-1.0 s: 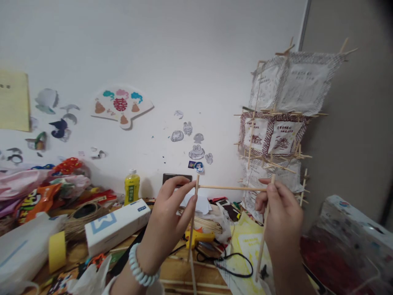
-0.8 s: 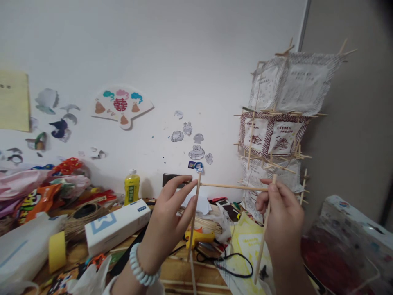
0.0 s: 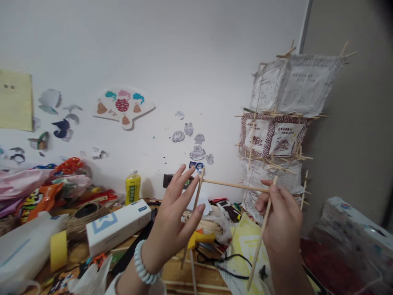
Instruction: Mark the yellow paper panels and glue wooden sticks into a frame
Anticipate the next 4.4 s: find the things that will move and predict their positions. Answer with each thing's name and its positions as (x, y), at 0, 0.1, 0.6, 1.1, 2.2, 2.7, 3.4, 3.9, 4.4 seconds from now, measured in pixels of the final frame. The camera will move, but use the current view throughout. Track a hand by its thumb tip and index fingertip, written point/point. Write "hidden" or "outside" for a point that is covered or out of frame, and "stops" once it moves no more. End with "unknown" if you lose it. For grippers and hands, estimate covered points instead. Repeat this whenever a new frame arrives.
U-shaped wooden stick frame: (236, 186) (236, 186) (236, 185) (236, 183) (234, 183) (234, 183) (229, 183) (224, 188) (220, 193)
left hand: (198, 204)/(203, 176) (198, 204)/(204, 177) (199, 203)/(204, 175) (205, 203)/(203, 173) (206, 205)/(200, 172) (205, 205)/(201, 173) (198, 202)/(195, 172) (184, 191)/(188, 176) (181, 191)/(183, 195)
right hand: (272, 185)/(262, 184) (272, 185)/(263, 184) (273, 185)/(262, 184) (271, 184)/(262, 183) (271, 185)/(261, 184) (270, 185)/(260, 184) (262, 186)/(254, 185) (262, 187)/(253, 186) (258, 190)/(249, 187)

